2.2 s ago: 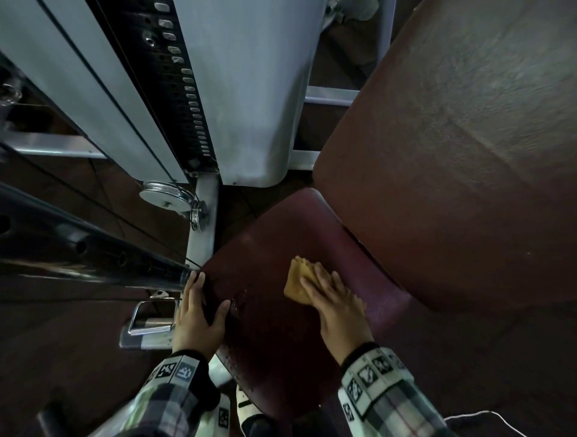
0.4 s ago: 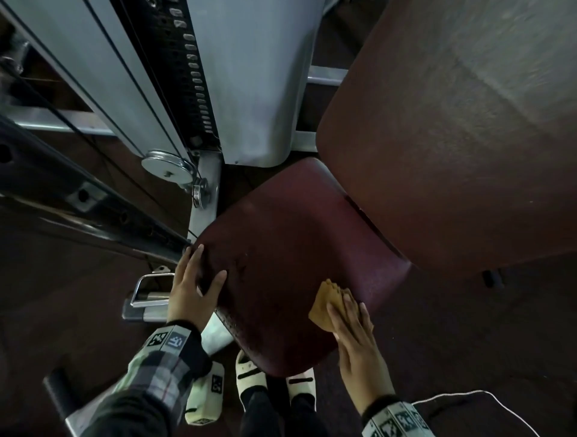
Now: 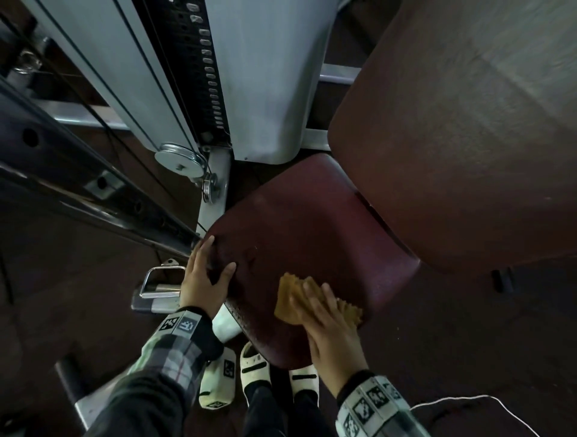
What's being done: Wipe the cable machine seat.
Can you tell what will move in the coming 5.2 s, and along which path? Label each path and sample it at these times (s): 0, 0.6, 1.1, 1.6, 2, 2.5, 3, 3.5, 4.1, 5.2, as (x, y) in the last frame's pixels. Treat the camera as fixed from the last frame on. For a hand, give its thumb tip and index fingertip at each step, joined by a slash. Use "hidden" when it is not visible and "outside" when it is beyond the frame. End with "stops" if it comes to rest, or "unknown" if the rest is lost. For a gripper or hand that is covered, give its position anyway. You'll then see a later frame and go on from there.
yellow cleaning cloth: (313, 304) (322, 298) (331, 291) (333, 295) (283, 291) (291, 265) (309, 258) (288, 269) (279, 271) (245, 221)
left hand: (233, 263)/(211, 235) (232, 264)/(211, 236) (232, 265)/(211, 237) (222, 258)/(211, 235) (218, 260)/(209, 234) stops
right hand: (306, 336)/(290, 297) (304, 322)/(293, 294) (326, 312)/(311, 284) (331, 323)/(319, 284) (281, 317)/(254, 291) (288, 286)/(264, 260) (312, 283)/(291, 253) (299, 288)/(263, 268) (294, 300)/(254, 269) (242, 229)/(216, 210)

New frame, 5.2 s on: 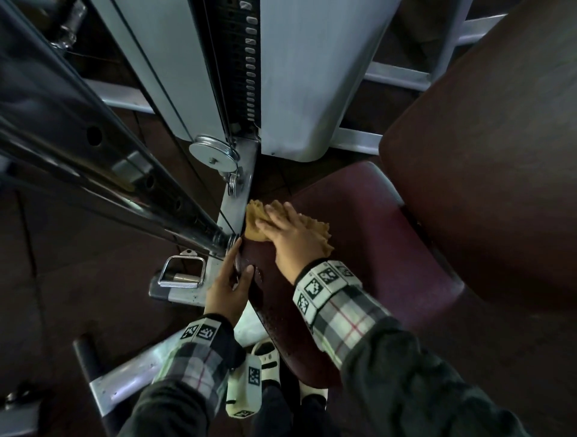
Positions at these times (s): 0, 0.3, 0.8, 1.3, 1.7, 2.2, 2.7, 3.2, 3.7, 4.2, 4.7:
yellow cleaning cloth: (284, 228) (293, 255) (298, 264) (275, 271) (260, 287) (249, 267) (265, 261) (291, 321) (309, 347) (331, 328) (301, 320)
left hand: (253, 267)/(242, 239) (254, 267)/(240, 241) (326, 275)/(292, 245) (295, 264)/(284, 228) (277, 282)/(256, 249) (259, 248)/(234, 226) (277, 245)/(256, 221) (302, 312)/(268, 288) (326, 349)/(292, 320) (350, 335)/(342, 303) (312, 308)/(288, 285)
right hand: (280, 237)/(255, 214) (290, 274)/(276, 249) (390, 265)/(389, 243) (387, 265)/(388, 241) stops

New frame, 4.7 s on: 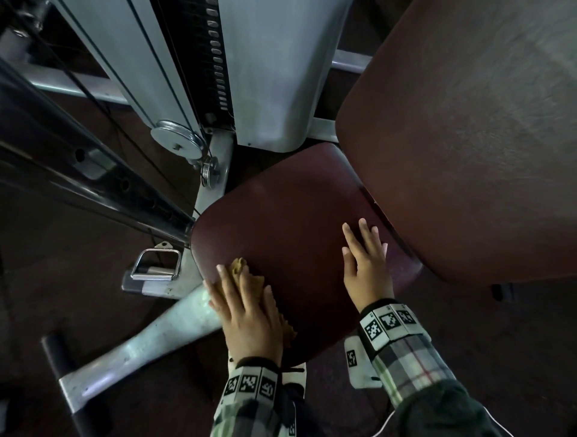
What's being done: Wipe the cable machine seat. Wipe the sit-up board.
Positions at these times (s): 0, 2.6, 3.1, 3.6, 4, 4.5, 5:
yellow cleaning cloth: (257, 302) hidden hidden hidden hidden hidden outside

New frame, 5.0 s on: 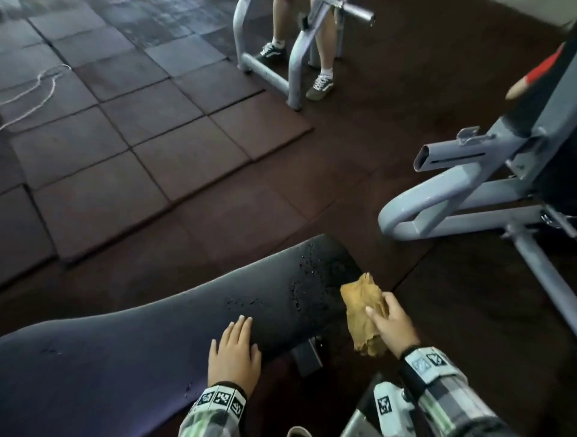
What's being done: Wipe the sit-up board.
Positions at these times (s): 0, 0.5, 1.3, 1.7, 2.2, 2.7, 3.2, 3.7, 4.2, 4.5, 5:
yellow cleaning cloth: (364, 314) (353, 288) (357, 279) (342, 277) (338, 290) (357, 291) (339, 269) (347, 264) (353, 268) (339, 267) (341, 248)
left hand: (256, 339)/(249, 311) (258, 319)/(251, 296) (256, 325)/(248, 303) (257, 326)/(248, 306) stops
right hand: (366, 309)/(370, 304) (341, 296)/(348, 275) (358, 284)/(359, 267) (342, 282)/(341, 263) (334, 297)/(332, 277) (354, 293)/(357, 274) (328, 265)/(326, 245) (341, 263)/(335, 244) (349, 270)/(338, 250) (336, 269)/(321, 250) (340, 250)/(331, 234)

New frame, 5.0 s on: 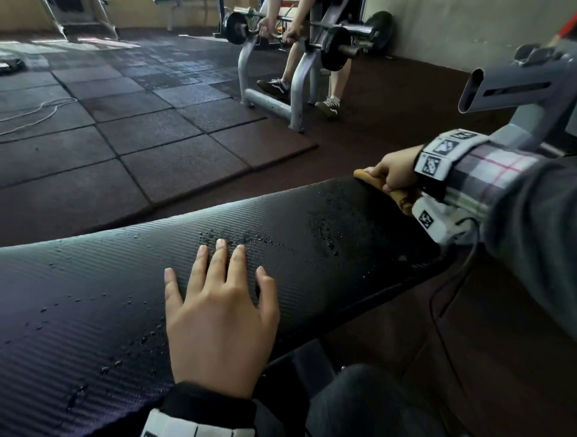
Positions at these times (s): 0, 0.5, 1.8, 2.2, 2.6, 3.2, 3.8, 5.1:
yellow cleaning cloth: (386, 187) (382, 189) (383, 190) (335, 190) (361, 190) (356, 194) (374, 208) (396, 234)
left hand: (260, 276)/(239, 256) (259, 277)/(239, 257) (254, 281)/(240, 262) (194, 315)/(173, 281) (194, 314)/(172, 280) stops
right hand: (387, 185)/(368, 173) (388, 195)/(357, 179) (396, 196)/(360, 180) (336, 184)/(303, 179) (371, 189)/(328, 186) (370, 193)/(324, 189) (385, 207)/(335, 200) (398, 236)/(358, 213)

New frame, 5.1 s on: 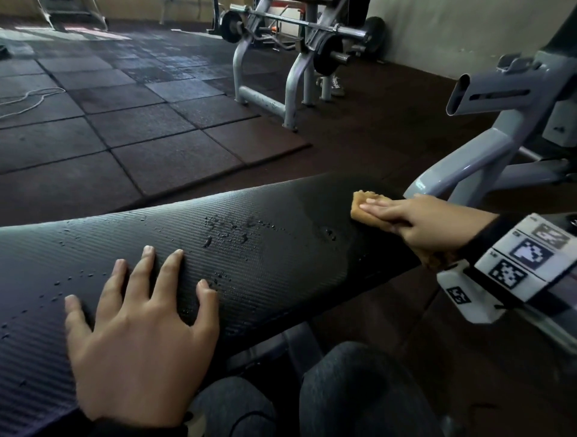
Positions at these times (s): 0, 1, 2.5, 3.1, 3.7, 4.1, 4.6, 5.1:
yellow cleaning cloth: (389, 223) (338, 230) (340, 263) (278, 265) (289, 253) (335, 244) (330, 251) (278, 251)
right hand: (391, 225)/(354, 203) (330, 234)/(319, 207) (344, 280)/(326, 247) (284, 283)/(263, 257) (293, 271)/(277, 245) (339, 256)/(319, 229) (343, 269)/(306, 239) (279, 254)/(240, 227)

